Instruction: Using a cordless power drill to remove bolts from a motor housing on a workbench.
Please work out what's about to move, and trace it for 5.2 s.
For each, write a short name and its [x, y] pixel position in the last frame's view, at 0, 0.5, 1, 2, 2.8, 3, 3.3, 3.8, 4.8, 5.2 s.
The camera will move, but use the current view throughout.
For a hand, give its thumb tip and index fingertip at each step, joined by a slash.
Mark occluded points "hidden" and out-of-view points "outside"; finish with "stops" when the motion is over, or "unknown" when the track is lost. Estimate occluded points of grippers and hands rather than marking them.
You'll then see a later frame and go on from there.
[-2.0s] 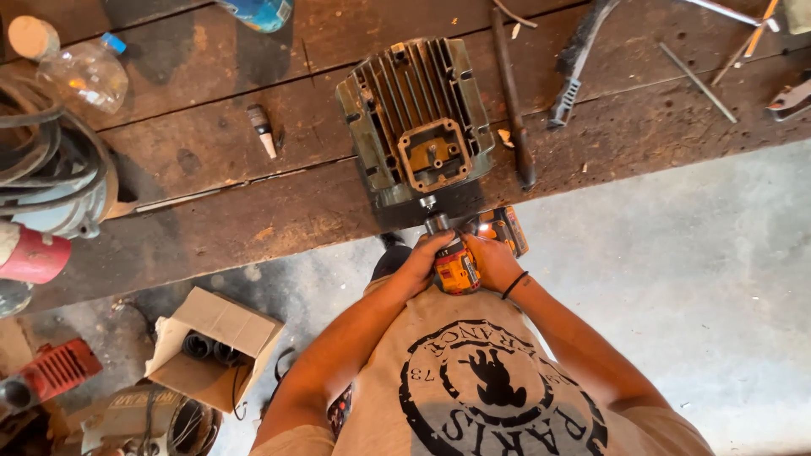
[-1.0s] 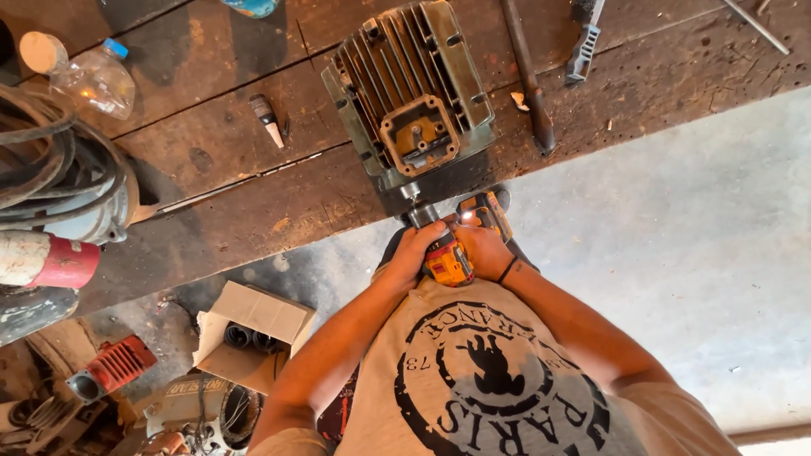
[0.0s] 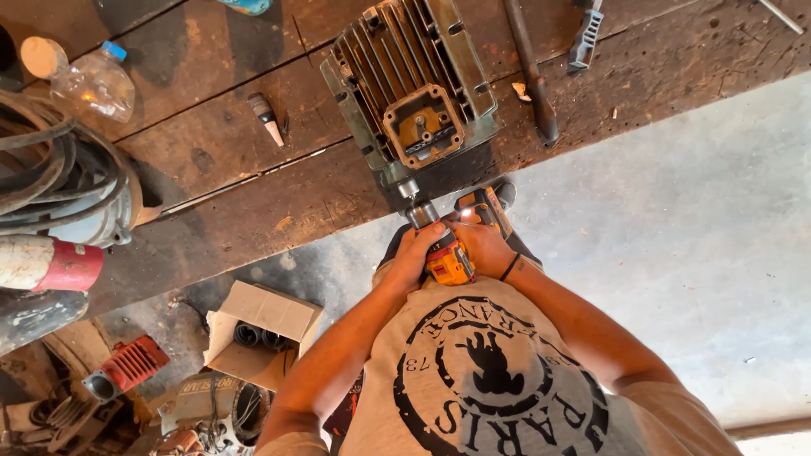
orange cordless drill: [447, 253] [450, 250] [455, 244] [450, 246] [460, 239] [465, 237] [464, 237] [450, 245] [457, 251] [458, 241]
left hand: [449, 224]/[450, 229] [455, 218]/[457, 228] [456, 218]/[458, 220] [458, 219]/[458, 216] [465, 214]/[468, 220] [468, 211]/[467, 216] [468, 211]/[466, 216] [457, 228]/[456, 222] [462, 234]/[461, 229] [464, 223]/[461, 218]
right hand: [444, 246]/[453, 244] [451, 243]/[458, 244] [462, 235]/[465, 237] [453, 231]/[462, 236] [466, 231]/[470, 233] [472, 227]/[475, 230] [471, 227]/[477, 231] [452, 231]/[459, 236] [454, 249]/[460, 245] [462, 244]/[467, 239]

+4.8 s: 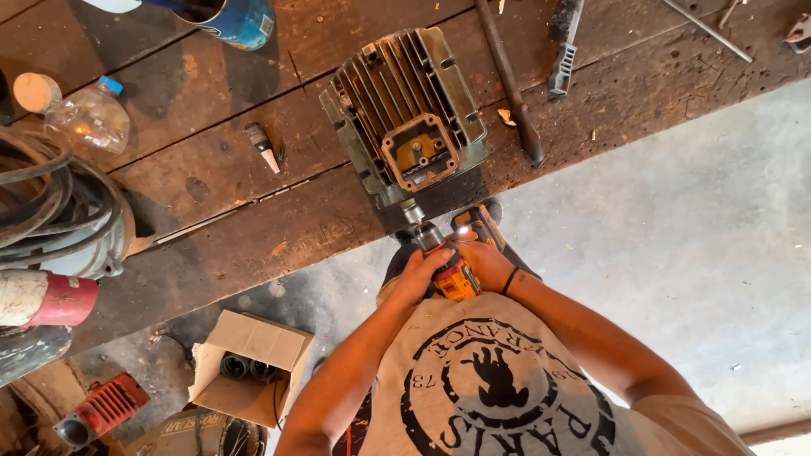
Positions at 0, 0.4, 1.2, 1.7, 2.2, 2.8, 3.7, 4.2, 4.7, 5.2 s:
orange cordless drill: [454, 270] [453, 260] [478, 254] [483, 249] [497, 242] [496, 248] [492, 245] [483, 255] [478, 253] [494, 243]
left hand: [459, 253]/[457, 248] [461, 243]/[456, 238] [491, 225]/[470, 233] [504, 210]/[485, 224] [515, 207]/[506, 217] [511, 213]/[509, 222] [502, 213]/[497, 220] [489, 222]/[488, 225] [482, 223]/[477, 225] [508, 209]/[495, 215]
right hand: [450, 269]/[455, 265] [457, 263]/[461, 258] [474, 255]/[480, 251] [479, 250]/[489, 243] [494, 243]/[503, 237] [500, 242]/[499, 239] [498, 245]/[487, 223] [489, 253]/[478, 234] [481, 257]/[475, 231] [496, 243]/[491, 227]

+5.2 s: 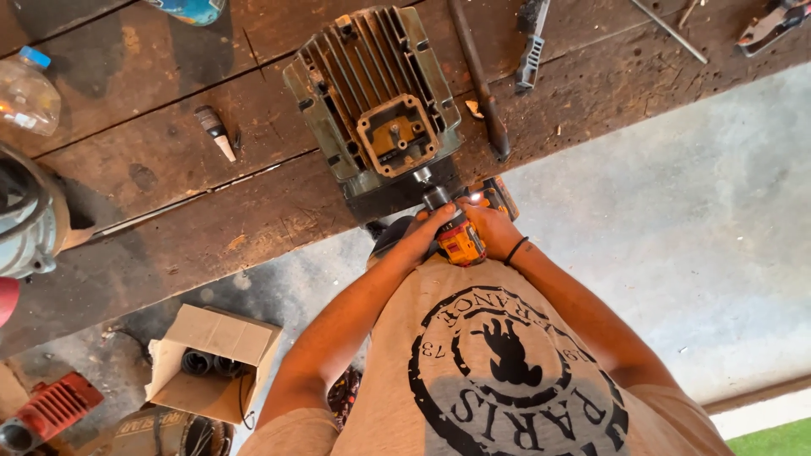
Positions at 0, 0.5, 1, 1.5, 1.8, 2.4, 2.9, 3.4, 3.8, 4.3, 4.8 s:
orange cordless drill: [459, 234] [475, 229] [482, 229] [470, 231] [476, 229] [472, 230] [475, 228] [478, 228] [480, 227] [479, 224] [463, 235]
left hand: [472, 200]/[461, 205] [491, 195]/[488, 198] [498, 201]/[499, 200] [477, 196]/[479, 199] [488, 195]/[487, 197] [483, 197]/[480, 200] [487, 189]/[473, 195] [491, 191]/[486, 193] [492, 191]/[484, 192] [489, 189]/[482, 191] [475, 196]/[468, 204]
right hand: [461, 233]/[457, 217] [476, 217]/[478, 217] [483, 214]/[483, 214] [475, 226]/[472, 217] [479, 217]/[481, 217] [477, 230]/[476, 217] [481, 221]/[478, 215] [480, 217]/[483, 215] [482, 212]/[486, 215] [481, 215]/[482, 211] [469, 237]/[465, 217]

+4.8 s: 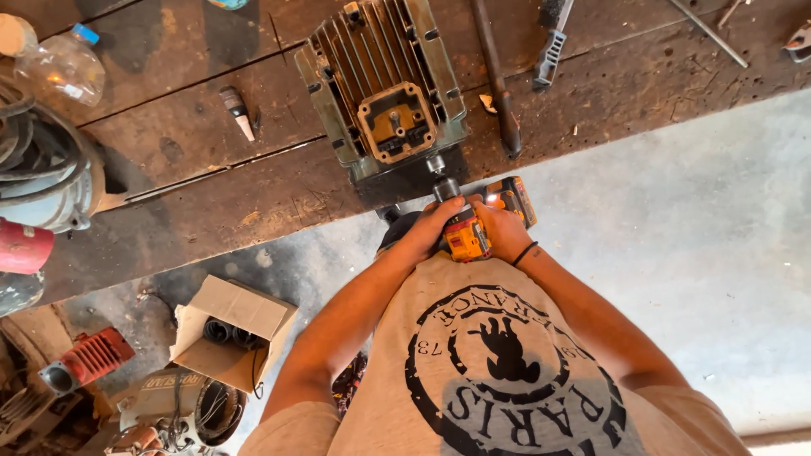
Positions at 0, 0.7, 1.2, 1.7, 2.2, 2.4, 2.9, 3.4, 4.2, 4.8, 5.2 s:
orange cordless drill: [464, 231] [458, 239] [462, 235] [467, 241] [469, 239] [469, 232] [482, 224] [482, 227] [484, 237] [479, 228] [482, 228]
left hand: [473, 192]/[471, 201] [473, 205]/[474, 214] [470, 204]/[472, 215] [474, 205]/[475, 215] [481, 200]/[486, 208] [480, 197]/[486, 201] [495, 191]/[497, 194] [494, 191]/[499, 193] [493, 201]/[499, 205] [486, 188]/[496, 192] [489, 191]/[498, 194]
right hand: [473, 234]/[471, 214] [470, 236]/[466, 216] [468, 238]/[469, 212] [472, 239]/[470, 216] [478, 230]/[481, 222] [481, 218]/[488, 220] [496, 206]/[504, 212] [496, 211]/[504, 216] [496, 222]/[506, 229] [494, 213]/[503, 218] [499, 210]/[507, 219]

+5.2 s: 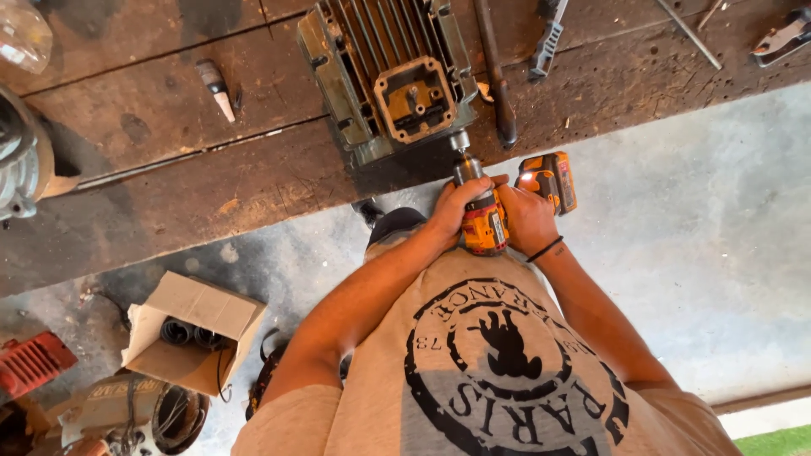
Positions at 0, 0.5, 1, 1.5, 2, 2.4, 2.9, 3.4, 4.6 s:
orange cordless drill: [483, 218] [481, 216] [481, 220] [482, 222] [483, 227] [478, 219] [456, 227] [437, 233] [411, 245]
left hand: [499, 179]/[502, 184] [500, 182]/[502, 188] [496, 181]/[498, 190] [502, 181]/[504, 188] [500, 188]/[500, 195] [498, 183]/[498, 191] [476, 189]/[471, 193] [449, 196]/[447, 198] [426, 211]/[418, 212]
right hand: [495, 201]/[503, 210] [497, 202]/[502, 211] [496, 207]/[502, 212] [498, 204]/[504, 211] [497, 210]/[503, 216] [491, 213]/[499, 210] [466, 230]/[471, 215] [445, 236]/[451, 221] [415, 243]/[421, 235]

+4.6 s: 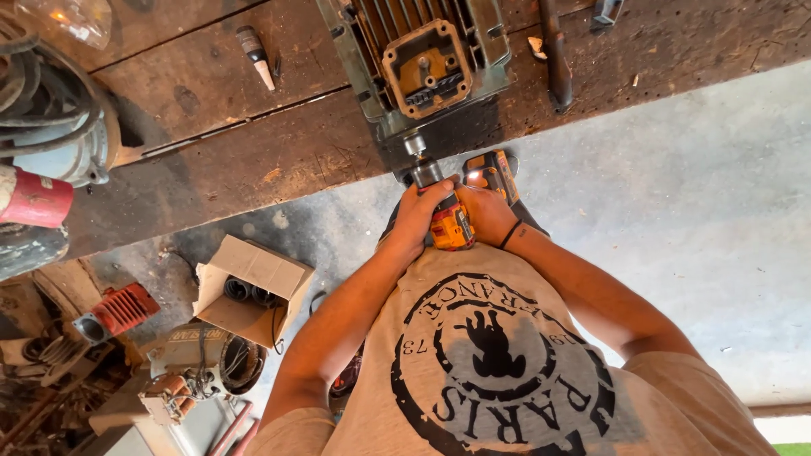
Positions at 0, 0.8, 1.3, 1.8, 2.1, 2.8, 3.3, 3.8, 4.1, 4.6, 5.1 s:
orange cordless drill: [447, 218] [436, 230] [428, 232] [429, 233] [426, 235] [431, 230] [450, 219] [453, 218] [452, 223] [477, 216] [494, 211]
left hand: [463, 183]/[455, 184] [447, 199]/[443, 193] [439, 196]/[434, 193] [438, 199]/[434, 195] [437, 202]/[434, 194] [441, 198]/[438, 193] [465, 187]/[458, 190] [472, 186]/[465, 190] [467, 193]/[457, 195] [502, 183]/[493, 185] [520, 178]/[513, 180]
right hand: [453, 216]/[459, 208] [446, 219]/[448, 218] [441, 219]/[441, 218] [441, 221]/[436, 214] [430, 219]/[437, 219] [434, 223]/[438, 215] [459, 214]/[458, 208] [467, 209]/[464, 206] [463, 214]/[458, 205] [487, 207]/[484, 204] [503, 197]/[506, 202]

